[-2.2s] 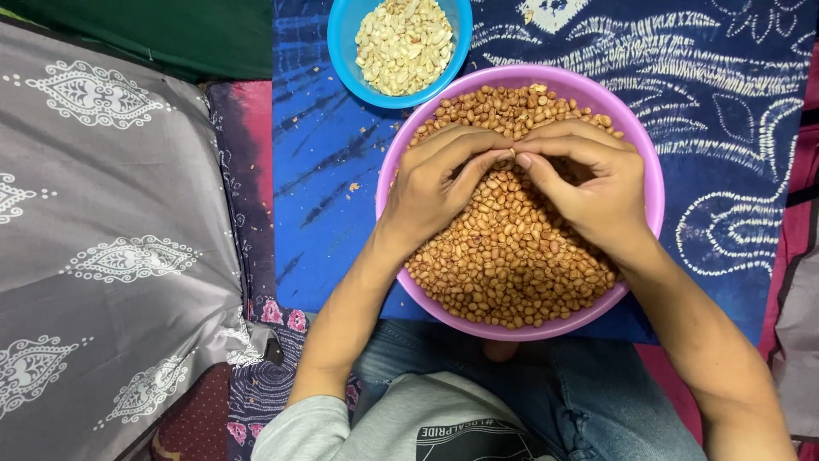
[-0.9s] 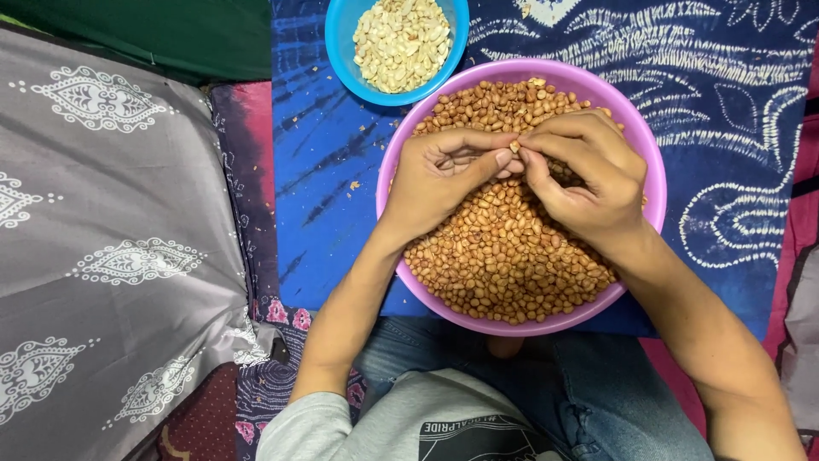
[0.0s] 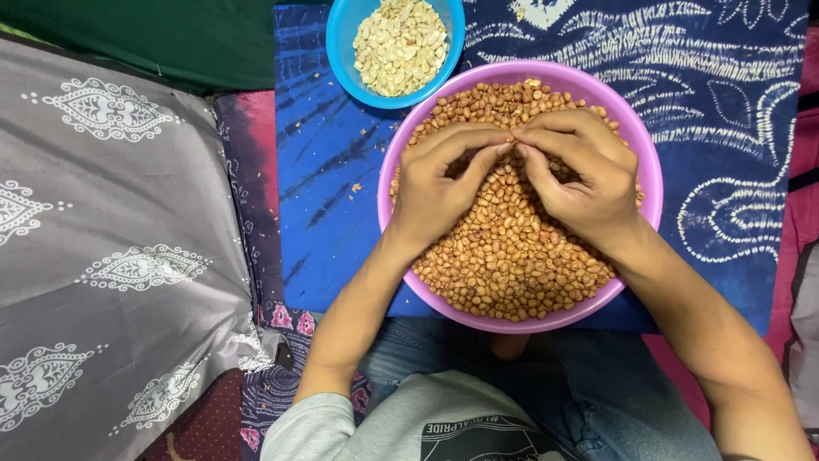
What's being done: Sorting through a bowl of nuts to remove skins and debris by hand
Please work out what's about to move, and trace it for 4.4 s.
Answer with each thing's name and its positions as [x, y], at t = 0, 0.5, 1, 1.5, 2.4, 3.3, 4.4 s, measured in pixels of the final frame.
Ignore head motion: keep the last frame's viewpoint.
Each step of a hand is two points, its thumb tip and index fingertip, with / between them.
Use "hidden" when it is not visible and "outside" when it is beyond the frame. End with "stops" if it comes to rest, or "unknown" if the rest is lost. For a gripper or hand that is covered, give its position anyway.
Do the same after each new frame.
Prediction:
small peanut: [513, 140] [514, 145] [516, 146] [515, 148] [506, 172] [504, 179] [511, 163]
left hand: [501, 147]/[510, 139] [499, 150]/[512, 148] [496, 153]/[514, 149] [501, 155]/[516, 152] [495, 176]/[502, 172] [495, 181]/[503, 179] [500, 170]/[507, 164]
right hand: [525, 141]/[519, 137] [522, 146]/[523, 143] [522, 150]/[523, 146] [521, 150]/[522, 148] [512, 173]/[523, 120] [510, 177]/[520, 133] [521, 163]/[537, 125]

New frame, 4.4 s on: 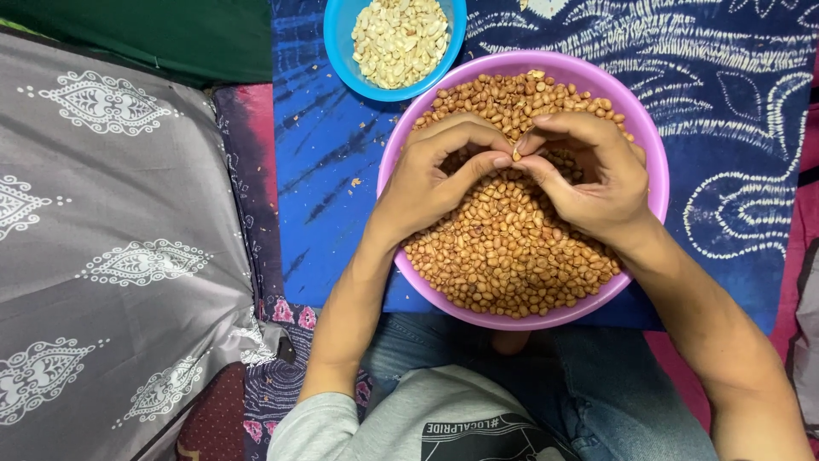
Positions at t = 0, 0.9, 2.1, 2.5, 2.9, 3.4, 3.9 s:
small peanut: [516, 154] [518, 172] [512, 181] [513, 172] [515, 162] [519, 149] [511, 153]
left hand: [504, 161]/[512, 155] [507, 173]/[513, 171] [503, 180]/[508, 178] [507, 169]/[510, 166] [506, 162]/[507, 155] [503, 155]/[513, 150] [499, 154]/[507, 154]
right hand: [526, 154]/[543, 114] [523, 170]/[550, 134] [509, 178]/[533, 141] [516, 167]/[539, 136] [537, 154]/[564, 110] [531, 148]/[565, 106] [532, 154]/[557, 128]

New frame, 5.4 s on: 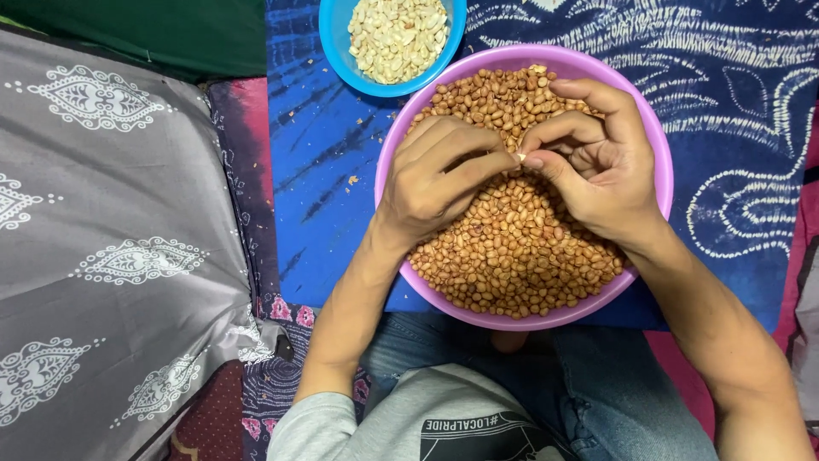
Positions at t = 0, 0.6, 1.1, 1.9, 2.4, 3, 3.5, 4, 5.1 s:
small peanut: [521, 158] [521, 157] [520, 157] [522, 165] [522, 161] [518, 154] [520, 162] [517, 170] [514, 174]
right hand: [533, 160]/[561, 88] [533, 160]/[560, 96] [531, 158]/[561, 88] [534, 168]/[552, 98] [535, 161]/[540, 111] [524, 158]/[567, 127] [522, 153]/[542, 123] [522, 165]/[552, 128] [518, 173]/[544, 145]

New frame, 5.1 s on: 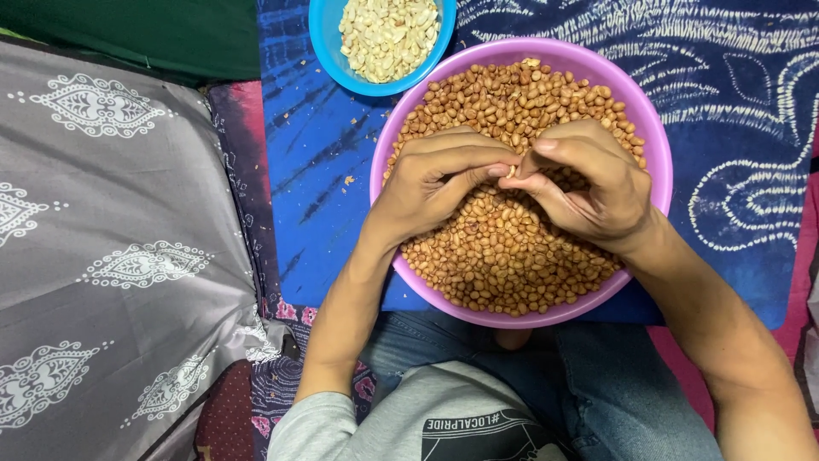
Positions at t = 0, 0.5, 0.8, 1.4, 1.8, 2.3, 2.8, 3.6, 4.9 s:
left hand: [497, 166]/[518, 164] [497, 169]/[520, 158] [500, 161]/[522, 154] [498, 163]/[518, 175] [498, 166]/[516, 177] [494, 171]/[513, 177] [499, 173]/[515, 184] [493, 156]/[503, 143] [487, 150]/[470, 150]
right hand: [515, 169]/[540, 140] [514, 162]/[540, 145] [518, 160]/[539, 140] [512, 163]/[538, 153] [514, 166]/[536, 158] [516, 169]/[539, 165] [514, 176]/[540, 172] [532, 135]/[523, 135] [532, 159]/[526, 147]

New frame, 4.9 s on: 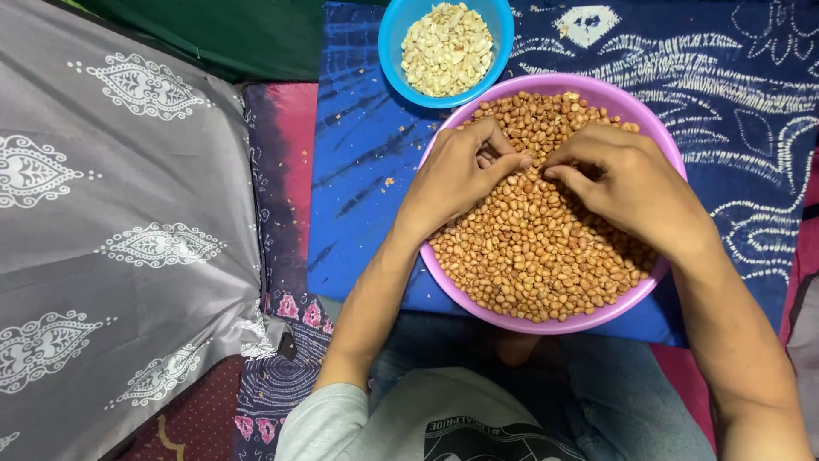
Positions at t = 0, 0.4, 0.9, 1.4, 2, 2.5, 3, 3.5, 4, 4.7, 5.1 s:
small peanut: hidden hidden [532, 148] [541, 156] [551, 154] [552, 158] [549, 162] [545, 161] [548, 163] [537, 153] [505, 144]
left hand: [522, 164]/[505, 163] [518, 149]/[519, 145] [524, 144]/[537, 144] [528, 162]/[549, 160] [540, 161]/[556, 159] [542, 162]/[556, 162] [542, 166]/[557, 167] [536, 164]/[548, 175] [540, 162]/[550, 176] [526, 153]/[528, 161] [492, 149]/[502, 143]
right hand: [559, 177]/[554, 166] [554, 152]/[548, 117] [531, 154]/[538, 145] [544, 161]/[549, 156] [568, 136]/[551, 144] [561, 160]/[558, 153] [557, 164]/[557, 156] [547, 172]/[549, 152] [554, 151]/[550, 155] [535, 166]/[545, 156] [519, 156]/[518, 139]

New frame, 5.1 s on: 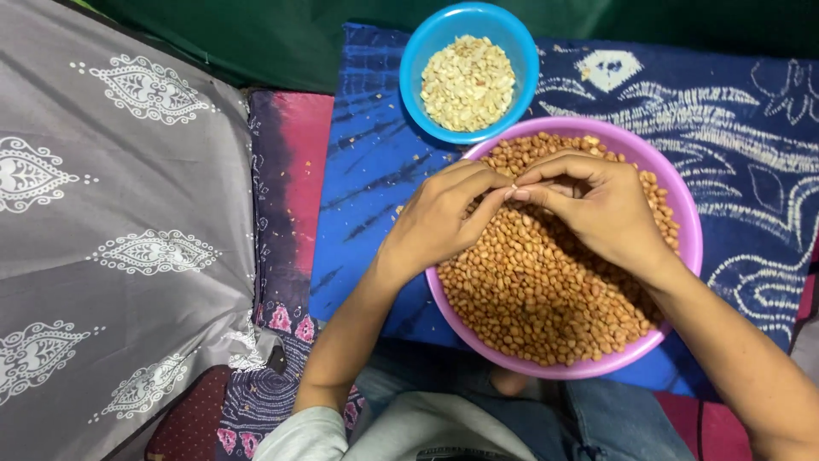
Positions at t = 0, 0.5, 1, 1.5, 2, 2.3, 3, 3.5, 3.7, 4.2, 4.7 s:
left hand: [502, 192]/[512, 187] [435, 132]/[437, 134] [489, 175]/[472, 109] [548, 261]/[554, 177] [445, 223]/[453, 160] [483, 219]/[500, 155] [533, 263]/[537, 206] [531, 236]/[546, 209] [539, 229]/[542, 205] [540, 214]/[549, 203] [554, 191]/[568, 175]
right hand: [525, 198]/[526, 182] [455, 127]/[449, 118] [499, 197]/[469, 154] [593, 208]/[563, 135] [599, 227]/[597, 174] [561, 242]/[539, 195] [560, 242]/[543, 228] [563, 232]/[547, 221] [569, 217]/[554, 218] [572, 234]/[561, 220] [580, 207]/[563, 200]

